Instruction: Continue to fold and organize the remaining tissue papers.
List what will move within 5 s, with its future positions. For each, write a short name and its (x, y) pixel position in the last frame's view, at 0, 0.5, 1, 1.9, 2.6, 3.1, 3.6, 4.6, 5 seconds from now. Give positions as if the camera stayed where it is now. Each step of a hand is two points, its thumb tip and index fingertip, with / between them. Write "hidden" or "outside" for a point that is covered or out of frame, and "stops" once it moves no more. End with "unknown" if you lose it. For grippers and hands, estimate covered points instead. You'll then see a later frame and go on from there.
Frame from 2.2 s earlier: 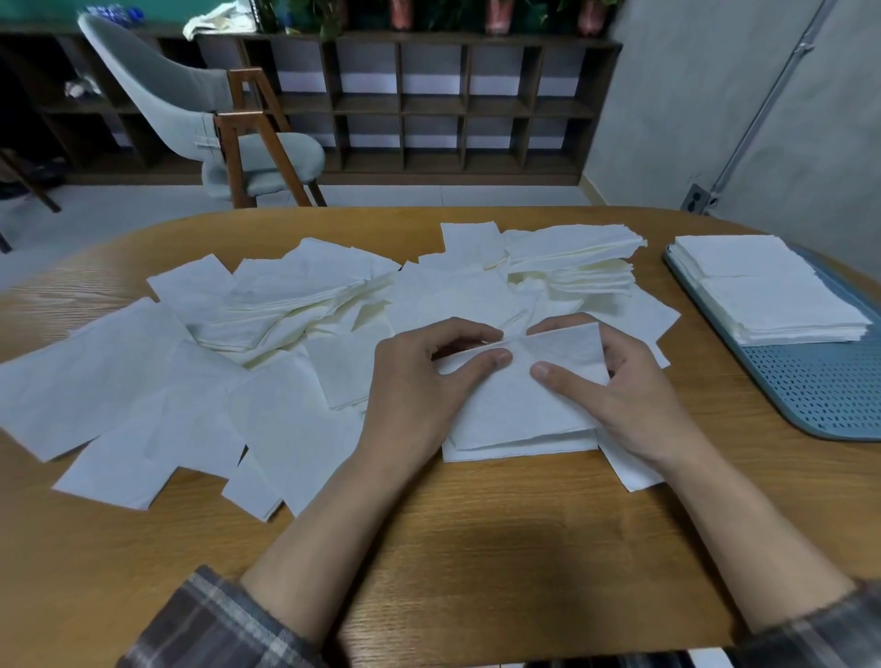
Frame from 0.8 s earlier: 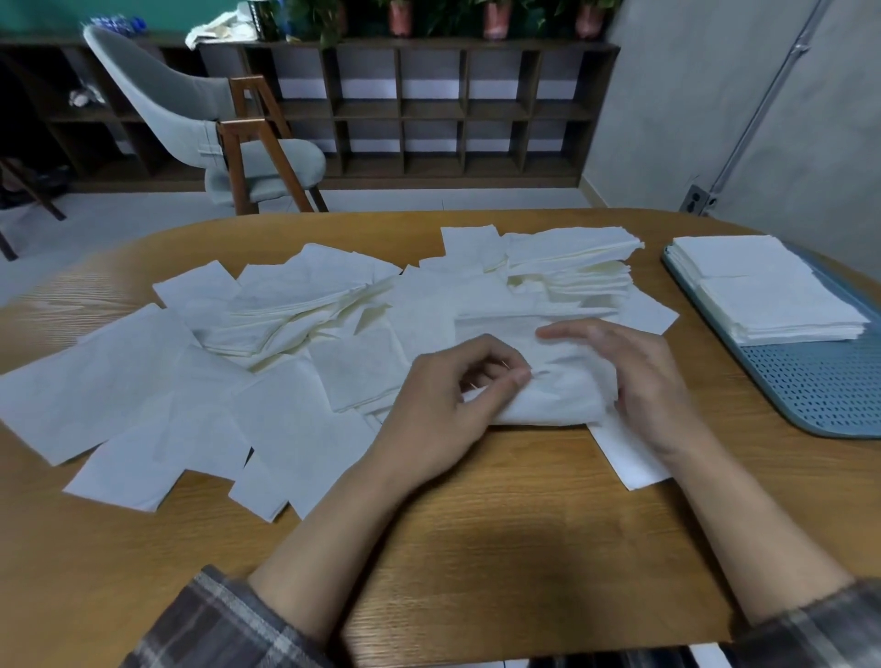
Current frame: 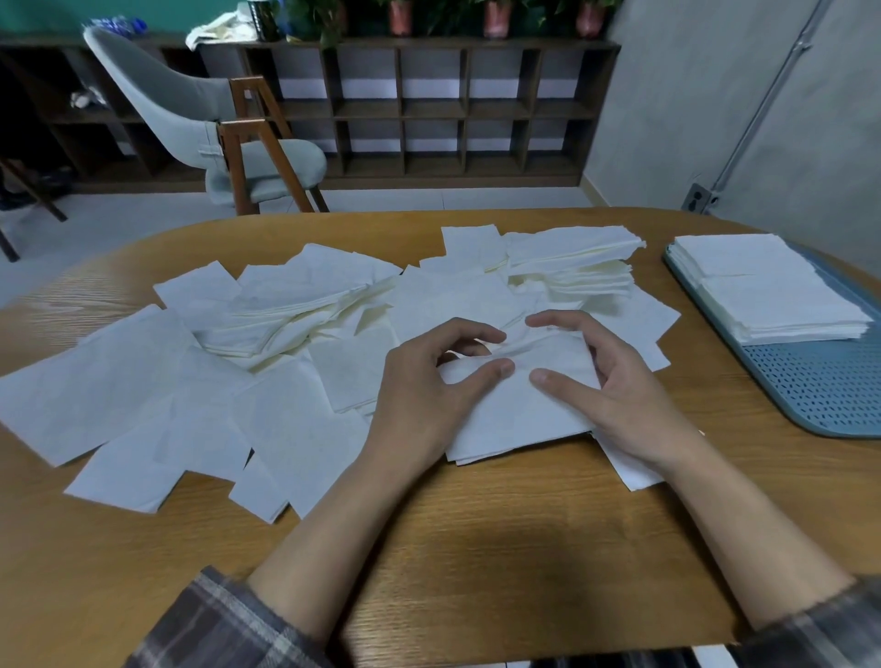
stack of folded white tissues: (523, 397) (524, 390) (526, 398) (561, 408) (573, 363) (572, 355) (566, 353) (522, 388) (523, 377)
white tissue: hidden hidden (453, 368) (471, 366) (487, 406) (492, 416) (514, 441) (519, 391) hidden
left hand: (506, 363)/(501, 343) (494, 353)/(487, 335) (445, 351)/(449, 338) (466, 380)/(459, 392) (470, 367)/(476, 365) (472, 378)/(480, 379) (501, 397)/(502, 395) (504, 338)/(492, 324) (487, 346)/(491, 319)
right hand: (535, 374)/(531, 323) (536, 382)/(525, 359) (545, 387)/(521, 378) (602, 371)/(576, 377) (619, 338)/(593, 340) (618, 338)/(588, 333) (605, 321)/(570, 326) (540, 355)/(541, 292) (545, 367)/(531, 344)

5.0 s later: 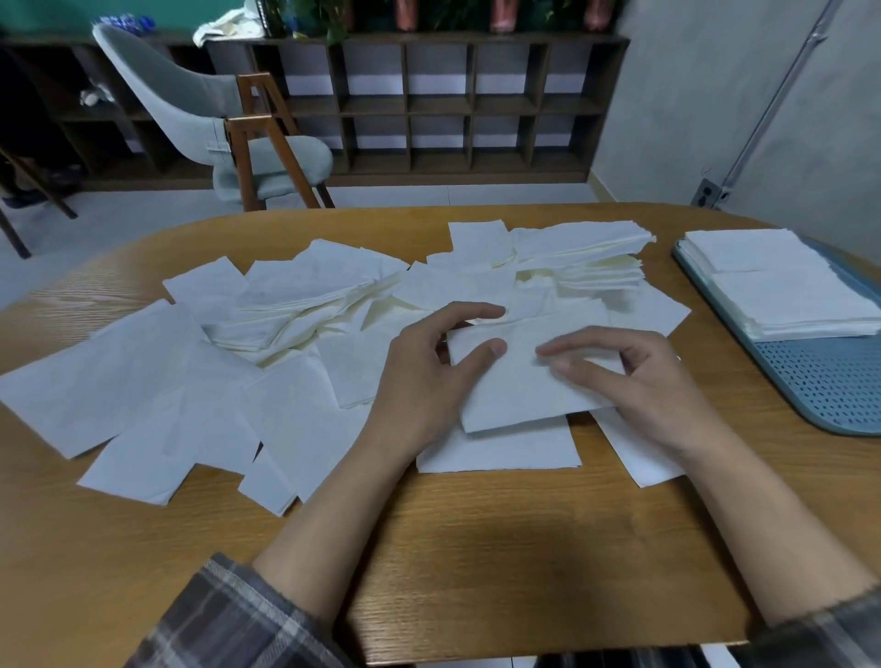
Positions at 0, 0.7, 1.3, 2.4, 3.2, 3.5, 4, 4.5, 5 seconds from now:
stack of folded white tissues: (531, 372) (557, 341) (528, 393) (587, 339) (575, 348) (589, 336) (630, 355) (558, 381) (565, 372)
white tissue: (502, 443) (521, 438) (518, 401) hidden hidden hidden hidden hidden hidden
white tissue: (639, 449) (639, 449) (639, 449) (639, 449) (638, 421) (615, 368) (592, 396) (570, 376) hidden
left hand: (495, 341)/(499, 314) (518, 394)/(513, 392) (514, 365)/(503, 350) (587, 443)/(608, 424) (573, 420)/(577, 423) (546, 388)/(550, 373) (558, 376)/(548, 325) (532, 358)/(520, 319) (534, 343)/(512, 306)
right hand: (554, 362)/(540, 339) (583, 331)/(565, 311) (524, 378)/(520, 308) (613, 346)/(597, 320) (601, 354)/(580, 329) (649, 304)/(581, 328) (603, 343)/(592, 338) (585, 367)/(588, 286) (596, 356)/(609, 274)

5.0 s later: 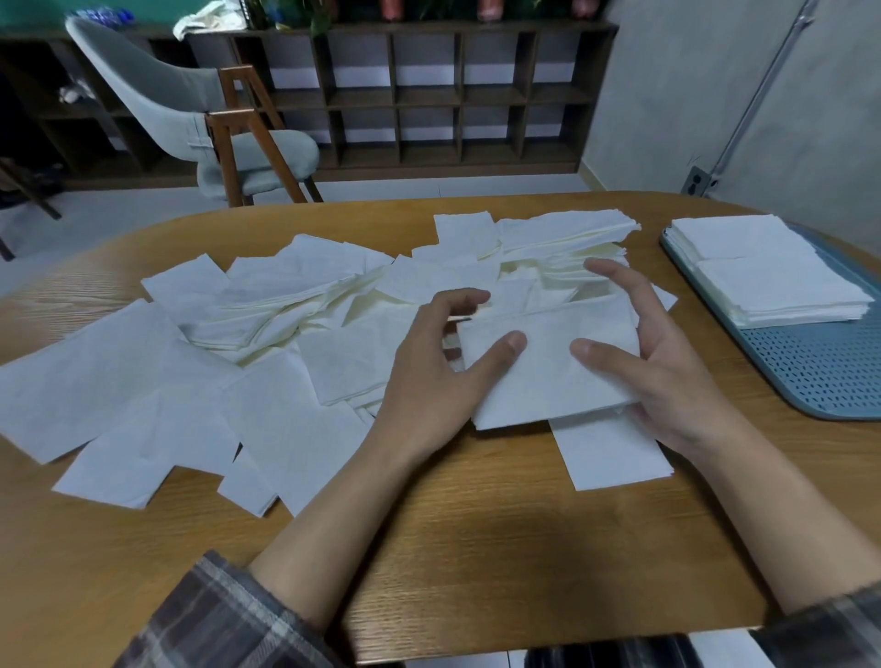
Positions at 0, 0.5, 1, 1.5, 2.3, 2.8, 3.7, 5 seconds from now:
stack of folded white tissues: (548, 364) (559, 343) (562, 340) (608, 356) (545, 378) (542, 376) (557, 365) (545, 382)
white tissue: (610, 449) (610, 449) (601, 417) (559, 364) (540, 367) hidden hidden hidden
white tissue: (438, 277) (438, 277) (438, 277) (438, 277) (438, 277) (438, 277) (438, 277) (521, 389)
left hand: (516, 335)/(494, 297) (523, 372)/(521, 323) (561, 421)/(562, 417) (506, 350)/(513, 345) (494, 345)/(497, 340) (507, 343)/(504, 308) (468, 338)/(472, 316) (518, 357)/(518, 306)
right hand: (579, 347)/(591, 263) (576, 347)/(561, 318) (586, 341)/(566, 316) (605, 308)/(563, 327) (568, 364)/(554, 291) (558, 359)/(564, 269) (588, 352)/(563, 338) (535, 373)/(531, 306)

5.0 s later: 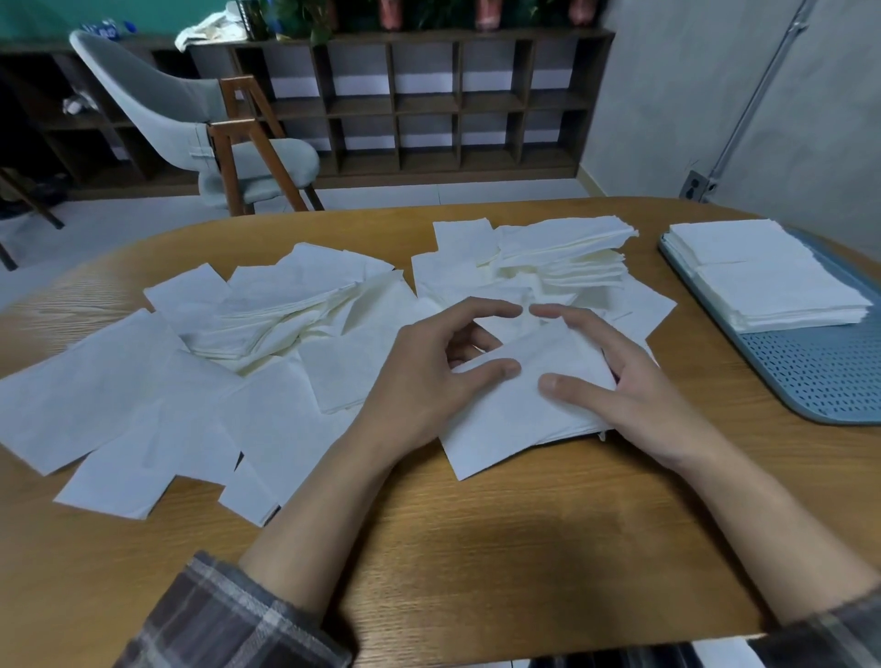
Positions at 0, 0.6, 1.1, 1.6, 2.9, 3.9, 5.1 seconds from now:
stack of folded white tissues: (544, 388) (527, 395) (553, 382) (573, 377) (546, 343) (530, 350) (477, 367)
white tissue: hidden hidden (495, 311) (474, 316) (468, 325) (475, 353) (473, 359)
left hand: (517, 364)/(517, 313) (520, 356)/(512, 312) (477, 338)/(490, 328) (474, 359)/(491, 340) (446, 262)/(455, 283) (463, 342)/(444, 321) (454, 321)/(449, 314)
right hand: (534, 380)/(529, 313) (538, 375)/(542, 286) (579, 366)/(554, 363) (612, 345)/(589, 352) (573, 289)/(524, 313) (519, 317)/(514, 323) (489, 346)/(485, 296)

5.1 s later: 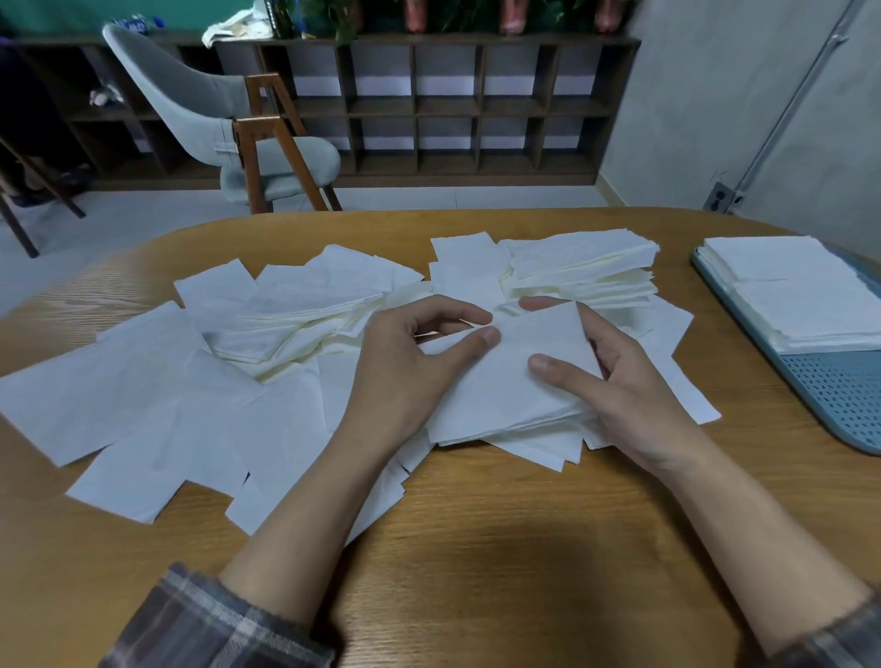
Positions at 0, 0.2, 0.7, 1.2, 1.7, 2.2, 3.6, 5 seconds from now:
stack of folded white tissues: (513, 380) (515, 378) (514, 360) (550, 340) (551, 349) (529, 387) (523, 349) (562, 341)
white tissue: (537, 445) (537, 445) (537, 445) (536, 430) (539, 406) (513, 393) hidden hidden
white tissue: hidden hidden hidden hidden (536, 444) (536, 444) (536, 444) (530, 378)
left hand: (491, 331)/(486, 325) (499, 334)/(488, 318) (494, 335)/(479, 298) (529, 437)/(522, 427) (521, 391)/(524, 398) (503, 347)/(508, 331) (495, 339)/(477, 286) (505, 354)/(510, 365)
right hand: (528, 359)/(524, 307) (532, 356)/(534, 286) (553, 358)/(537, 334) (568, 341)/(556, 319) (569, 347)/(550, 328) (545, 350)/(527, 349) (558, 354)/(569, 265) (583, 323)/(555, 326)

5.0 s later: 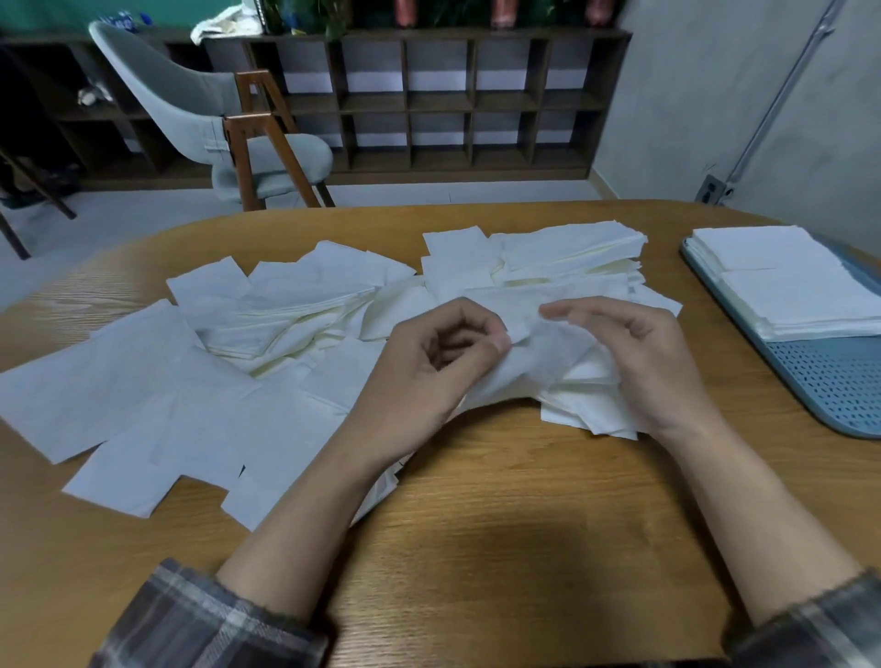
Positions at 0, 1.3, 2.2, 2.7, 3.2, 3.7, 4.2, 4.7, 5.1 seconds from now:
stack of folded white tissues: (551, 331) (526, 343) (535, 335) (551, 326) (550, 321) (530, 368) (510, 366) (509, 367) (520, 341)
white tissue: (516, 365) (525, 343) hidden hidden hidden hidden hidden hidden hidden
white tissue: hidden (435, 427) (435, 427) (458, 424) (456, 437) (475, 408) (496, 368) (497, 366) (519, 341)
left hand: (494, 344)/(499, 355) (487, 316)/(461, 269) (470, 366)/(455, 290) (491, 417)/(481, 382) (478, 410)/(469, 395) (505, 382)/(479, 353) (477, 345)/(475, 340) (483, 343)/(479, 337) (463, 302)/(448, 273)
right hand: (571, 313)/(543, 316) (555, 328)/(577, 234) (556, 341)/(546, 302) (573, 333)/(558, 299) (572, 328)/(558, 295) (517, 347)/(505, 345) (520, 359)/(513, 302) (519, 350)/(515, 287) (550, 330)/(579, 231)

